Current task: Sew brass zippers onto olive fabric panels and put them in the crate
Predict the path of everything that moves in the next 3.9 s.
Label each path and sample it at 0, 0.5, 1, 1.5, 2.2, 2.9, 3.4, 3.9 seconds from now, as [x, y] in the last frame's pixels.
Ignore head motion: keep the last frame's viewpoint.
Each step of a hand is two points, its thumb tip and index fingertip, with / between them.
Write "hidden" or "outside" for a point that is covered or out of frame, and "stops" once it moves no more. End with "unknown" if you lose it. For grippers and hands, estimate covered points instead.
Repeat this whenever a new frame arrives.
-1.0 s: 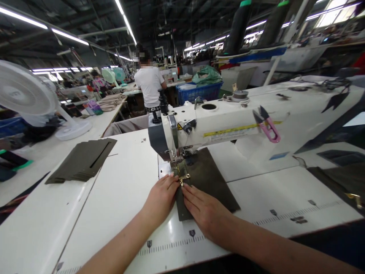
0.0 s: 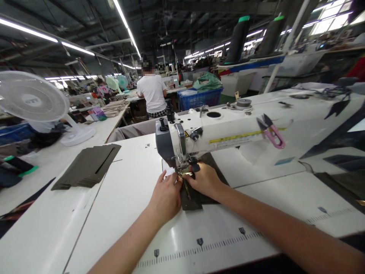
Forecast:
olive zipper panel with slotted facing: [201, 186] [206, 178] [207, 173] [205, 170] [204, 166] stops
left hand: [177, 193]/[184, 182] [179, 193]/[187, 187] [179, 189]/[188, 183] [175, 186]/[183, 182] [181, 181]/[184, 179] stops
right hand: [186, 172]/[190, 171] [190, 212]/[185, 189] [191, 199]/[184, 183] [188, 191]/[184, 178] [187, 180]/[183, 177] stops

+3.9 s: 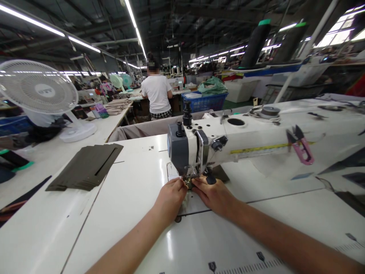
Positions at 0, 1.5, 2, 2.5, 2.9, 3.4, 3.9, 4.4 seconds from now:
olive zipper panel with slotted facing: [216, 174] [221, 199] [232, 209] [228, 206] [225, 203] [222, 202] [222, 199] [223, 203]
left hand: [187, 189]/[189, 189] [196, 214]/[190, 225] [248, 256]/[246, 216] [191, 200]/[193, 194] [189, 192]/[192, 191] [189, 188]/[191, 188] stops

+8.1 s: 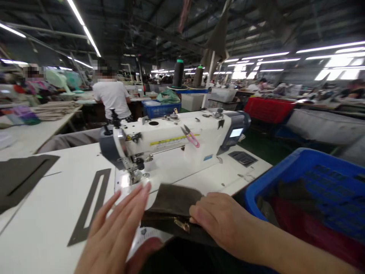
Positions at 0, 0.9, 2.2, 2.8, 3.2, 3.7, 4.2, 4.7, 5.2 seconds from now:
olive fabric panel with brass zipper: [177, 213] [171, 202] [169, 204] [173, 203] [172, 203] [174, 207] [173, 209] [174, 208] [171, 210]
slotted olive facing strip: [91, 204] [91, 204] [90, 216] [92, 230] [84, 238] [89, 261] [98, 253] [107, 237] [127, 241]
left hand: [148, 245]/[145, 202] [157, 237]/[149, 196] [99, 253]/[95, 217] outside/[98, 233] outside/[91, 240] outside/[96, 250] outside/[103, 237] [96, 225]/[110, 213] [114, 219]/[126, 199]
right hand: [195, 220]/[193, 224] [168, 171]/[177, 175] [149, 224]/[143, 212] [147, 213]/[144, 213] [155, 241]/[158, 244] [156, 208]/[147, 193] [159, 211]/[149, 194] [164, 212]/[148, 196] [148, 212]/[140, 199]

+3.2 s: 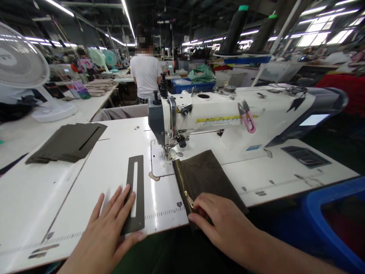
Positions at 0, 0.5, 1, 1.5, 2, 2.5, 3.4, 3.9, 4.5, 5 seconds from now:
olive fabric panel with brass zipper: [206, 183] [205, 186] [205, 188] [206, 188] [203, 189] [203, 191] [203, 182] [202, 182] [202, 188] [196, 176]
slotted olive facing strip: [135, 192] [140, 210] [146, 206] [151, 196] [171, 205] [179, 197] [179, 189] [176, 183] [179, 191] [175, 182]
left hand: [142, 235]/[140, 195] [129, 238]/[143, 203] [137, 221]/[148, 195] [141, 184]/[150, 177] [157, 184]/[166, 169] [168, 181]/[176, 175] [166, 178]/[173, 173] [168, 179]/[173, 171] [168, 181]/[175, 173] [166, 167]/[171, 163]
right hand: [194, 212]/[197, 215] [192, 184]/[183, 168] [195, 187]/[184, 169] [200, 189]/[184, 171] [184, 185]/[176, 172] [185, 183]/[175, 170] [178, 173]/[175, 159] [177, 173]/[172, 160] [183, 183]/[172, 168] [181, 172]/[171, 160]

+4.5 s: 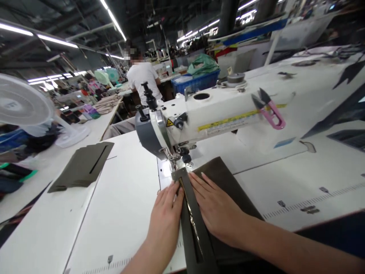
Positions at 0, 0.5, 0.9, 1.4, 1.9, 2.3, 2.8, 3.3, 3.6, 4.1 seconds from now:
olive fabric panel with brass zipper: [222, 209] [212, 192] [210, 192] [209, 192] [210, 187] [209, 187] [209, 186] [207, 177] [203, 170] [201, 166]
slotted olive facing strip: [193, 218] [189, 206] [188, 203] [188, 204] [187, 199] [183, 195] [183, 192] [183, 184] [181, 176] [179, 170]
left hand: [178, 202]/[185, 191] [175, 185]/[181, 177] [175, 184]/[181, 176] [176, 183]/[181, 175] [176, 178]/[180, 174] [172, 182]/[179, 174] [176, 194]/[182, 188] [175, 185]/[181, 181] [176, 175]/[179, 174] [170, 181]/[178, 171]
right hand: [197, 203]/[182, 185] [193, 187]/[180, 173] [193, 186]/[181, 173] [193, 186]/[180, 171] [189, 183]/[180, 170] [189, 218]/[185, 207] [195, 234]/[185, 224] [192, 217]/[184, 210] [187, 201]/[181, 197] [186, 189]/[179, 186]

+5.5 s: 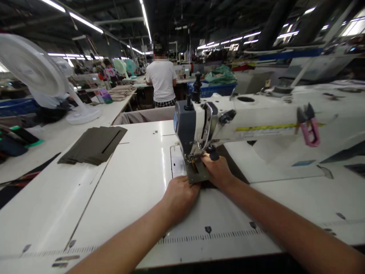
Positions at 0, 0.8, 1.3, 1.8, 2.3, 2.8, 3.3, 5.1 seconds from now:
olive fabric panel with brass zipper: [218, 169] [221, 168] [222, 165] [220, 160] [220, 156] [219, 155] [220, 156] [223, 186]
slotted olive facing strip: [195, 167] [196, 175] [198, 170] [197, 163] [195, 161] [192, 164] [192, 165] [223, 174]
left hand: [198, 187]/[199, 192] [192, 196]/[192, 182] [195, 186]/[199, 182] [191, 174]/[196, 172] [190, 169]/[193, 168] [190, 169]/[192, 170] [188, 168]/[189, 170] [207, 204]/[206, 205]
right hand: [200, 164]/[200, 164] [205, 187]/[197, 181] [208, 184]/[195, 178] [206, 171]/[197, 174] [206, 164]/[198, 164] [200, 166]/[195, 167] [200, 165]/[195, 167] unknown

